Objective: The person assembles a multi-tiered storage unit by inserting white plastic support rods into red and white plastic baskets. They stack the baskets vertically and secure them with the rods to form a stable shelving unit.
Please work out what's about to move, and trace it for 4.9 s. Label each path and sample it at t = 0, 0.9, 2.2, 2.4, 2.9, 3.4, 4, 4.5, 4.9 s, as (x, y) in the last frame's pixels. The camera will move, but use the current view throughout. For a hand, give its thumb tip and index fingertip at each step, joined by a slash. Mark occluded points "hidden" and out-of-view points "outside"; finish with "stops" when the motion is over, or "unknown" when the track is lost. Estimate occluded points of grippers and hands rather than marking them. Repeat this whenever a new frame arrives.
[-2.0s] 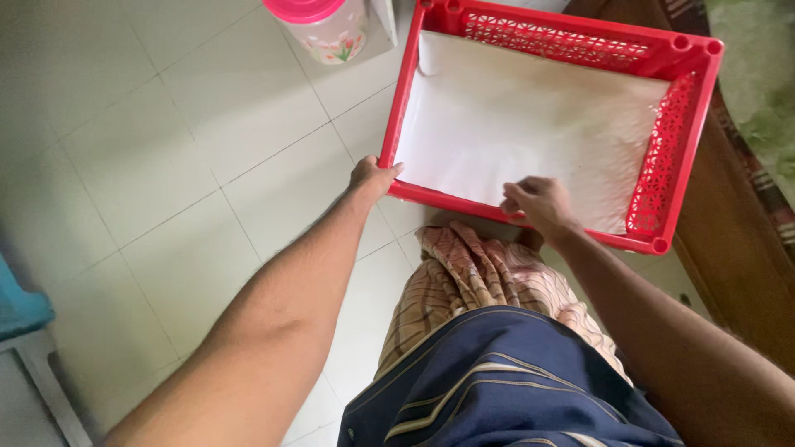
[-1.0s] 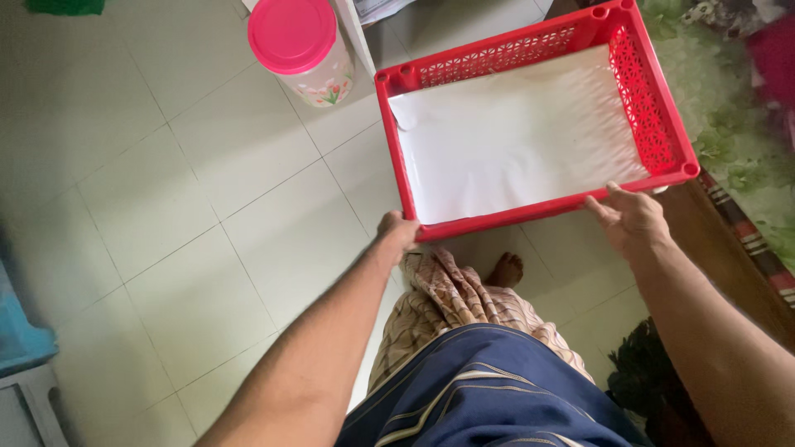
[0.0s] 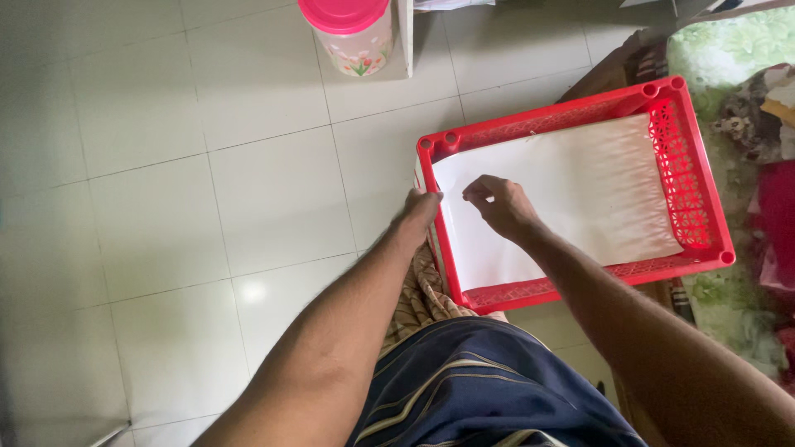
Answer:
red plastic basket with white paper liner: (569, 199) (552, 179) (550, 171) (543, 157) (559, 190) (568, 204) (559, 195) (576, 227) (568, 238)
red and white tiered plastic rack: hidden hidden (418, 207) (419, 208) hidden hidden hidden outside outside
left hand: (443, 192)/(443, 193) (422, 173)/(426, 181) (424, 176)/(418, 157) (423, 172)/(415, 170) (426, 167)/(438, 186) (465, 272)/(450, 265) (455, 268)/(435, 249) (477, 300)/(469, 288) (448, 270)/(445, 260)
right hand: (470, 195)/(469, 193) (412, 170)/(420, 143) (410, 149)/(420, 146) (406, 146)/(423, 144) (457, 168)/(455, 141) (565, 255)/(586, 229) (571, 272)/(570, 276) (604, 299)/(606, 298) (577, 304)/(578, 311)

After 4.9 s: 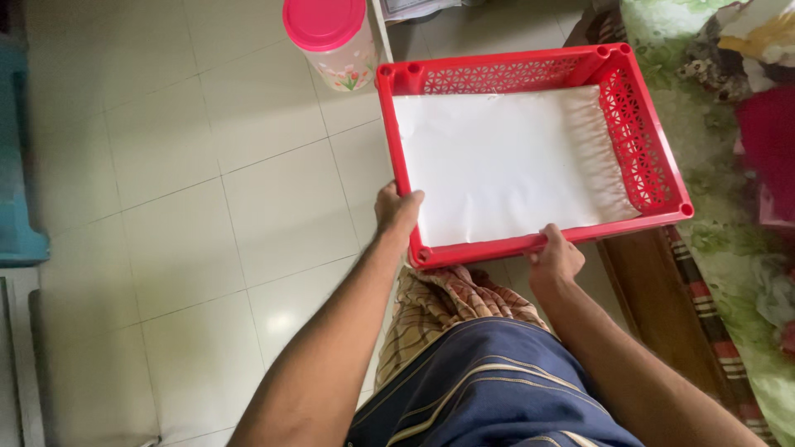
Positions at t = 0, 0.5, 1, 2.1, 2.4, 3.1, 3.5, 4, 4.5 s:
red plastic basket with white paper liner: (522, 159) (512, 147) (502, 168) (497, 171) (490, 197) (532, 110) (540, 111) (513, 140) outside
left hand: (420, 197)/(417, 191) (401, 184)/(398, 184) (385, 209)/(385, 207) (366, 174)/(367, 175) (350, 199)/(349, 203) (329, 139)/(331, 136) (295, 110)/(302, 105) (197, 141)/(238, 124) (122, 172)/(177, 113)
right hand: (546, 227)/(549, 235) (649, 198)/(650, 199) (624, 238)/(628, 240) (609, 278)/(608, 275) (618, 279)/(622, 275) (727, 230)/(728, 225) outside outside outside

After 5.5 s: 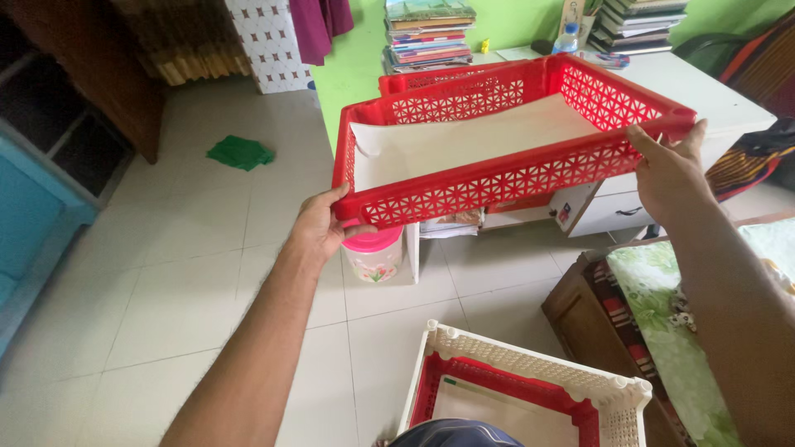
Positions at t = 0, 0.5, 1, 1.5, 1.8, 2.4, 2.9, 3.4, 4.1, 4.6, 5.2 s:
red plastic basket with white paper liner: (497, 143) (466, 79) (461, 93) (461, 102) (461, 102) (461, 102) (461, 102) hidden hidden hidden hidden
red and white tiered plastic rack: (522, 400) (522, 400) (522, 400) (522, 400) (522, 400) (522, 400) (522, 400) (522, 400) (522, 400) (502, 437) (500, 443)
left hand: (345, 183)/(356, 187) (379, 104)/(381, 106) (400, 111)/(387, 109) (411, 157)/(375, 158) (430, 255)/(403, 232) (442, 339)/(410, 308) (440, 428)/(403, 390) (387, 445)/(358, 423) (348, 439)/(342, 445) (351, 439)/outside (335, 432)/(335, 444)
right hand: (640, 136)/(695, 122) (563, 210)/(562, 200) (550, 240)/(549, 231) (536, 270)/(540, 256) (525, 287)/(532, 271) (524, 344)/(526, 324) (534, 431)/(531, 406) outside/(497, 439) (404, 439)/(408, 446) (362, 437)/(371, 446) outside/(372, 443)

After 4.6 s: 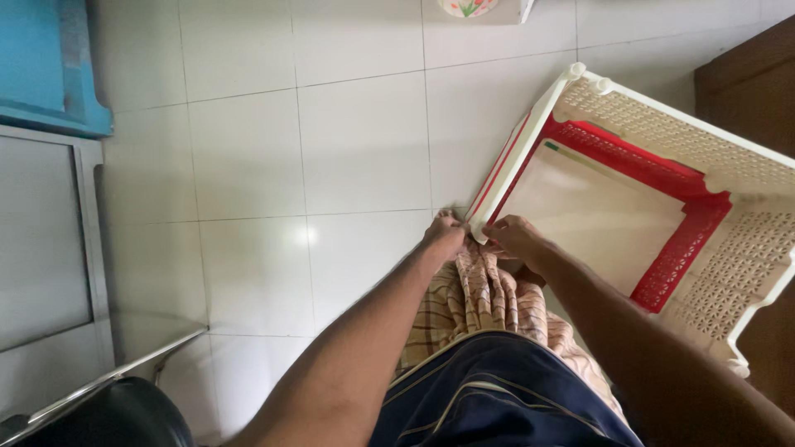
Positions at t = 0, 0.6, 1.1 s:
red and white tiered plastic rack: (627, 217) (625, 224) (667, 194)
left hand: (469, 225)/(466, 230) (452, 218)/(448, 225) (493, 212)/(491, 222)
right hand: (484, 228)/(490, 232) (475, 240)/(489, 226) (547, 196)/(557, 190)

